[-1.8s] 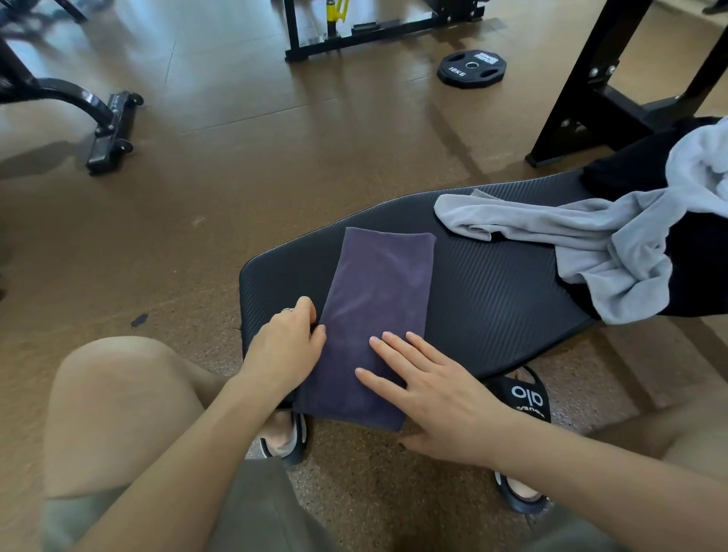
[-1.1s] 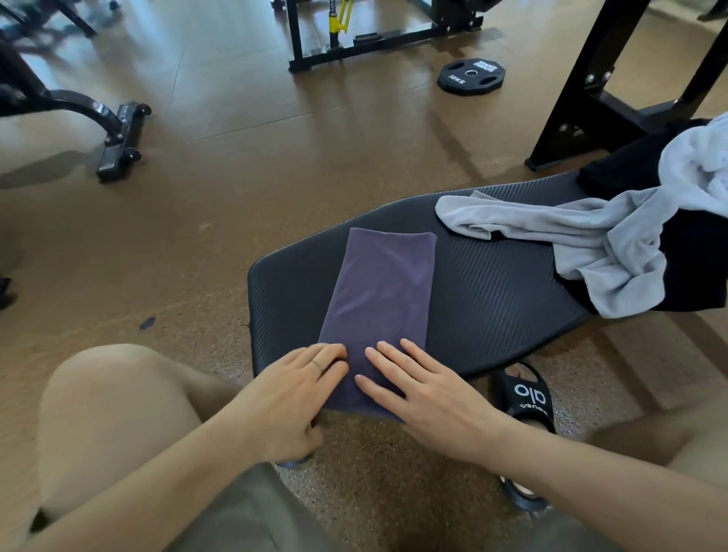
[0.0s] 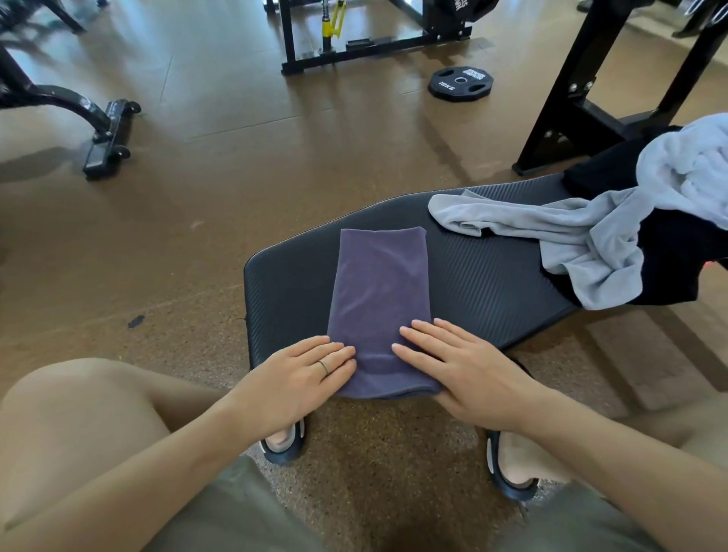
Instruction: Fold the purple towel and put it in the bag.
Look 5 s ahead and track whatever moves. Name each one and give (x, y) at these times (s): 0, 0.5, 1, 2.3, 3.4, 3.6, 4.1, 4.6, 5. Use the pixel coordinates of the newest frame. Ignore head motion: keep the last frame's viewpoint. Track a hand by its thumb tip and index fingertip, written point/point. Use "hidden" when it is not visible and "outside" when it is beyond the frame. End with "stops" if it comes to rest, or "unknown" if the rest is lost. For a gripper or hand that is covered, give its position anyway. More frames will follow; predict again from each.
purple towel: (381, 311) (379, 311) (380, 302) (381, 300) (378, 285) (379, 293) (381, 291) (378, 289) (384, 285)
left hand: (327, 375)/(351, 361) (344, 390)/(356, 372) (344, 334)/(336, 360) (345, 326)/(342, 317) (341, 312)/(348, 306) (342, 306)/(343, 299) (343, 313)/(354, 289) (372, 341)/(363, 307) (360, 305)/(352, 305)
right hand: (428, 384)/(397, 343) (422, 393)/(392, 355) (421, 325)/(413, 340) (423, 321)/(429, 322) (425, 287)/(428, 288) (422, 280)/(431, 285) (418, 280)/(431, 281) (403, 308)/(407, 300) (422, 298)/(409, 285)

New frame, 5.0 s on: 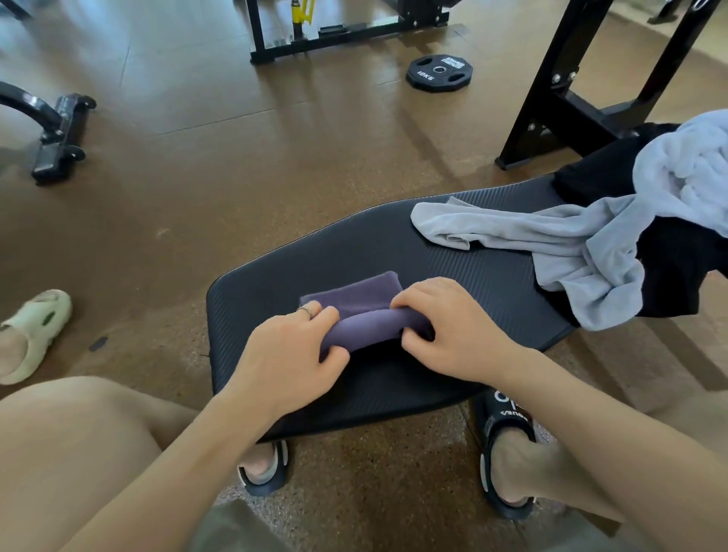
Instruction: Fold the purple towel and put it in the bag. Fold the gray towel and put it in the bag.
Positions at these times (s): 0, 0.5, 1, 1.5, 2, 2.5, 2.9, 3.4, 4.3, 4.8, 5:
purple towel: (364, 318) (368, 329) (435, 393) outside outside outside outside hidden hidden hidden hidden
gray towel: (563, 241) (563, 241) (563, 241) (563, 241) (563, 241) (563, 241) (563, 241) (563, 241) (546, 242) (537, 246) (529, 285)
left hand: (337, 344)/(329, 341) (339, 329)/(345, 310) (405, 392)/(413, 385) outside outside outside outside outside (572, 278)/(558, 256) (555, 308)/(537, 236) (548, 314)/(554, 229)
right hand: (408, 331)/(393, 315) (394, 298)/(396, 290) (467, 370)/(469, 323) outside outside outside outside outside (607, 272)/(614, 257) (596, 260)/(600, 271) (594, 298)/(574, 296)

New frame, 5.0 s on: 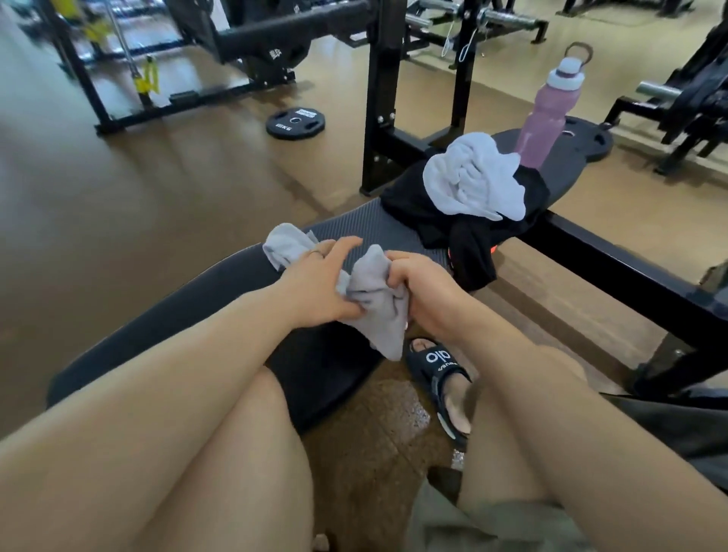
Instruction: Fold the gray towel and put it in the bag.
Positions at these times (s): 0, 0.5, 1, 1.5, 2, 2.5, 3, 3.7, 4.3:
gray towel: (364, 290) (347, 319) (325, 333) (329, 338) (328, 322) (326, 305) (344, 293) (320, 350) (332, 345)
left hand: (367, 311)/(360, 242) (321, 332)/(305, 307) (289, 280)/(281, 290) (304, 349)/(299, 332) (300, 314)/(299, 316) (313, 285)/(296, 291) (228, 258)/(229, 249) (313, 271)/(302, 273) (329, 278)/(333, 275)
right hand: (387, 289)/(375, 291) (390, 277)/(391, 275) (296, 364)/(309, 334) (337, 345)/(345, 345) (348, 305)/(354, 309) (311, 309)/(332, 309) (388, 273)/(403, 282) (307, 309)/(315, 297) (348, 287)/(344, 268)

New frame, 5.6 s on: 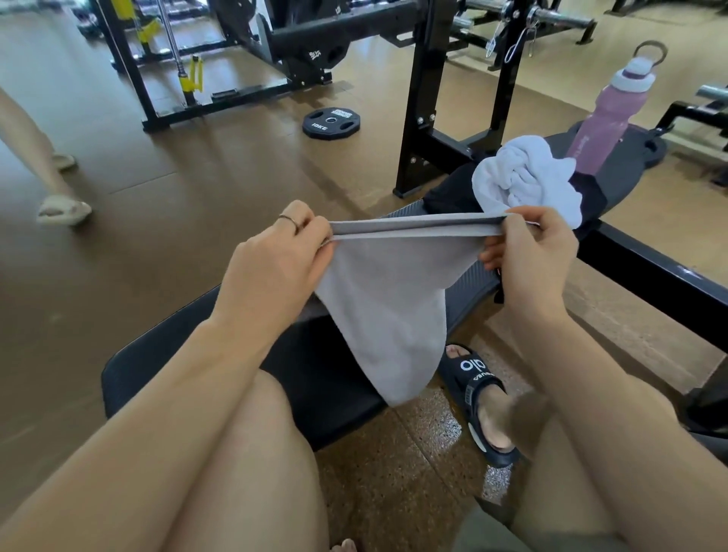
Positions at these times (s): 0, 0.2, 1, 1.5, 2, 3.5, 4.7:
gray towel: (389, 296) (385, 301) (398, 348) (376, 324) (332, 288) (282, 341) (321, 271)
left hand: (323, 233)/(312, 239) (325, 238)/(311, 248) (316, 281)/(267, 303) (262, 249)/(243, 273) (202, 210)/(191, 228) (284, 248)/(276, 236) (161, 223)/(176, 221)
right hand: (514, 224)/(504, 217) (525, 217)/(525, 217) (582, 219)/(572, 207) (521, 200)/(519, 201) (470, 181)/(460, 183) (308, 222)/(290, 229) (470, 130)/(462, 136)

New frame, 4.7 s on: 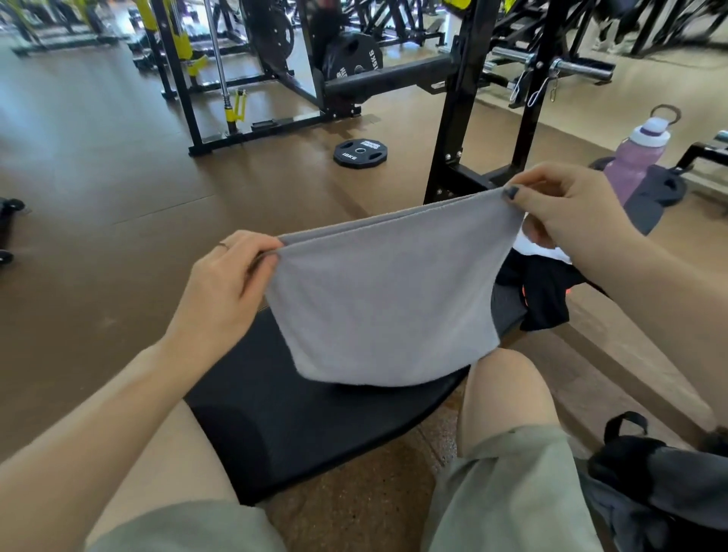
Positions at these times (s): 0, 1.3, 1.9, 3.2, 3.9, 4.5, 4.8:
gray towel: (389, 296) (334, 245) (364, 350) stops
left hand: (268, 253)/(277, 252) (229, 261)/(238, 259) (302, 432)/(300, 433) (283, 304)/(274, 306) (278, 295)/(274, 298) (283, 296)/(271, 291) (280, 310)/(274, 297)
right hand: (513, 190)/(508, 195) (457, 235)/(453, 229) (457, 375)/(467, 383) (374, 313)/(370, 290) (373, 314)/(369, 290) (372, 312)/(369, 289) (383, 324)/(382, 293)

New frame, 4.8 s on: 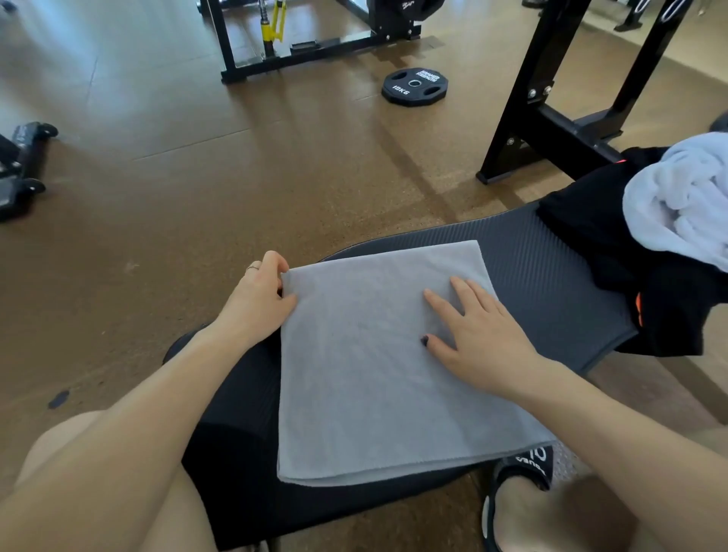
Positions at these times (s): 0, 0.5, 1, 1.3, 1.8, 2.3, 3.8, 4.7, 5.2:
gray towel: (395, 362) (402, 369) (405, 372) (404, 371) (408, 381) (403, 379) (408, 388) (397, 365) (400, 369)
left hand: (292, 292)/(286, 276) (323, 492)/(309, 471) (307, 477)/(304, 480) (295, 480)/(299, 484) (295, 493)/(298, 502) (307, 496)/(299, 509) (350, 440)/(353, 398) (352, 337)/(336, 285) (432, 482)/(421, 469)
right hand: (425, 331)/(428, 285) (518, 419)/(532, 391) (540, 423)/(551, 427) (530, 429)/(545, 426) (561, 419)/(558, 413) (531, 423)/(537, 431) (553, 389)/(545, 371) (473, 265)/(467, 240) (488, 288)/(478, 244)

